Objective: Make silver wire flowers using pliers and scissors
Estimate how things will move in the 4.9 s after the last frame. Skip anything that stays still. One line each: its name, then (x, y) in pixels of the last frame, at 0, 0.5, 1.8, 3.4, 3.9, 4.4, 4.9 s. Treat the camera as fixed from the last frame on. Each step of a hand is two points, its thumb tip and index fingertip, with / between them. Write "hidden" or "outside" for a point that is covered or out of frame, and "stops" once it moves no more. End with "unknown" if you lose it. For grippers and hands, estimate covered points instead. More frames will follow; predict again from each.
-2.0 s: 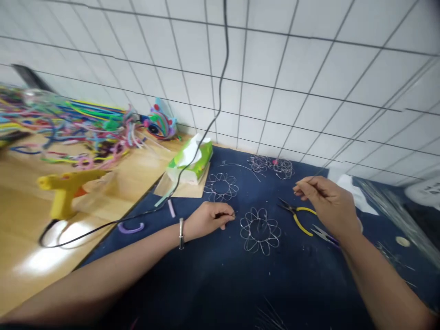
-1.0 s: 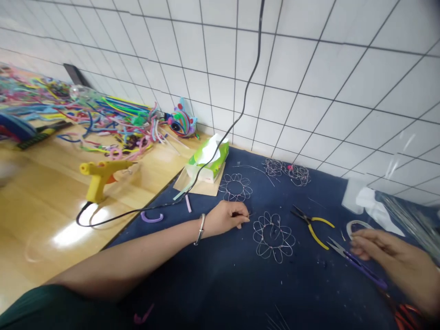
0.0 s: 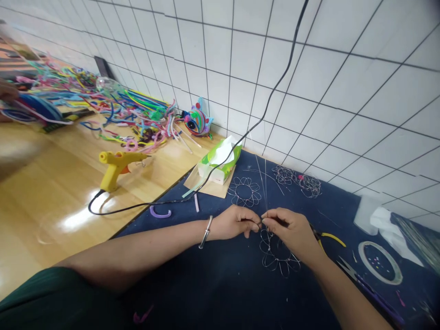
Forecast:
long silver wire strands: (265, 191) (270, 189) (302, 186) (288, 189) (261, 187) (293, 184) (297, 185)
left hand: (260, 228)/(261, 231) (260, 235)/(264, 237) (216, 189)/(215, 193) (230, 194)/(231, 194) (260, 235)/(260, 234) (253, 225)/(253, 225) (253, 224)/(253, 224)
right hand: (268, 220)/(263, 220) (270, 222)/(268, 225) (288, 207)/(286, 208) (278, 214)/(275, 218) (264, 228)/(261, 231) (268, 220)/(265, 219) (263, 220)/(256, 221)

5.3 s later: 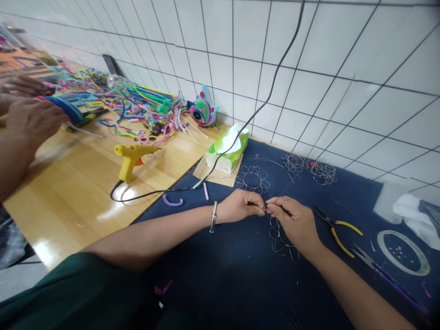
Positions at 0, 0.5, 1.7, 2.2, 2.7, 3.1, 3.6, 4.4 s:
long silver wire strands: (302, 168) (311, 166) (312, 168) (309, 168) (316, 167) (303, 177) (298, 179) (308, 171)
left hand: (265, 214)/(265, 214) (265, 213)/(266, 213) (266, 214)/(268, 216) (266, 215)/(267, 216) (270, 216)/(271, 218) (269, 214)/(275, 218) (270, 224)/(271, 222) (272, 222)/(271, 222)

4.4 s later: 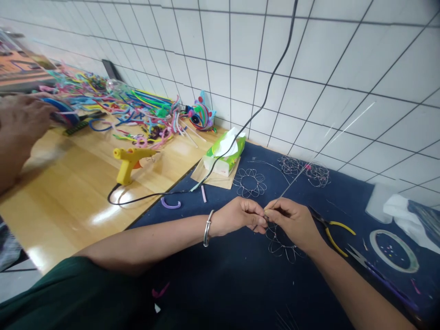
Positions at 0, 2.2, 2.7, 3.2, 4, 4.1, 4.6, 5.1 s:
orange-handled scissors: hidden outside hidden hidden (285, 232) (285, 233) (289, 245) (294, 262)
long silver wire strands: (301, 172) (282, 179) (283, 185) (290, 181) (299, 181) (299, 182) (311, 192) (306, 199)
left hand: (267, 222)/(266, 222) (267, 222)/(267, 216) (267, 221)/(266, 217) (267, 222)/(266, 220) (268, 219)/(268, 218) (268, 220)/(268, 219) (268, 227)/(268, 227) (272, 243)/(272, 240)
right hand: (269, 212)/(267, 214) outside unknown

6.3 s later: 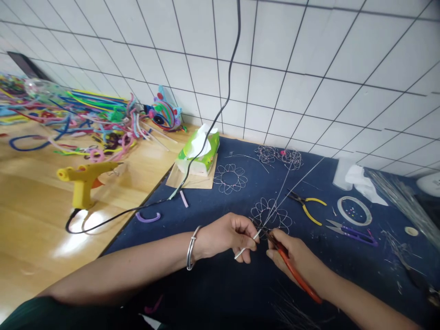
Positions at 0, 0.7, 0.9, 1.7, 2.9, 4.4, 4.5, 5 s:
orange-handled scissors: (285, 259) (286, 260) (285, 260) (286, 262) (334, 262) (339, 244) stops
long silver wire strands: (282, 196) (278, 197) (277, 195) (257, 184) (257, 184) (247, 159) hidden hidden
short silver wire bundle: hidden hidden hidden (247, 249) (240, 206) (233, 189) stops
left hand: (257, 246)/(258, 242) (257, 247)/(259, 242) (257, 248)/(258, 244) (257, 250)/(258, 245) (244, 202)/(245, 200) (236, 190)/(236, 188) stops
right hand: (271, 254)/(274, 254) (270, 254)/(274, 254) (269, 255)/(273, 255) (268, 256)/(274, 256) (332, 249)/(332, 240) (265, 177)/(263, 178) (257, 182)/(255, 184) (256, 187)/(251, 187)

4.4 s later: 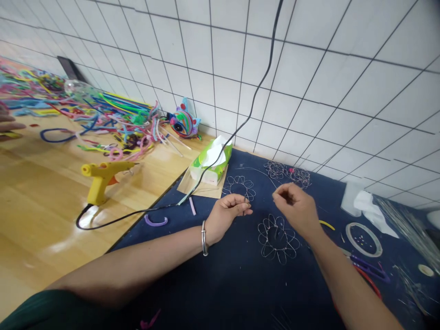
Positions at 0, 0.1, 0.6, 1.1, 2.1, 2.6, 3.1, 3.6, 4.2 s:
long silver wire strands: (270, 180) hidden hidden hidden (275, 194) (266, 192) stops
left hand: (248, 205)/(248, 203) (248, 203)/(247, 201) (247, 203)/(247, 201) (248, 204)/(248, 203) (250, 213)/(247, 214) (251, 215)/(247, 214) (250, 215)/(247, 214) (250, 217)/(249, 215) (251, 217)/(250, 219)
right hand: (279, 196)/(277, 196) (270, 200)/(267, 201) (268, 205)/(262, 203) (264, 207)/(262, 209) (255, 216)/(254, 217) stops

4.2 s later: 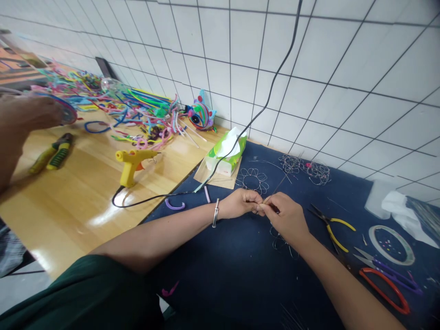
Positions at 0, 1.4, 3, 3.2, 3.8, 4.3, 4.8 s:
orange-handled scissors: (376, 281) (376, 281) (376, 281) (361, 296) (367, 297) (356, 295) (291, 231)
left hand: (264, 209)/(262, 211) (264, 213)/(264, 213) (268, 214)/(264, 215) (267, 213)/(264, 213) (267, 212)/(266, 212) (269, 214)/(269, 212) (270, 216)/(270, 214)
right hand: (265, 206)/(266, 210) (263, 206)/(260, 204) (338, 242)/(329, 229) (361, 301)/(362, 273) (374, 310)/(363, 280) (342, 295)/(337, 263) (283, 230)/(285, 214)

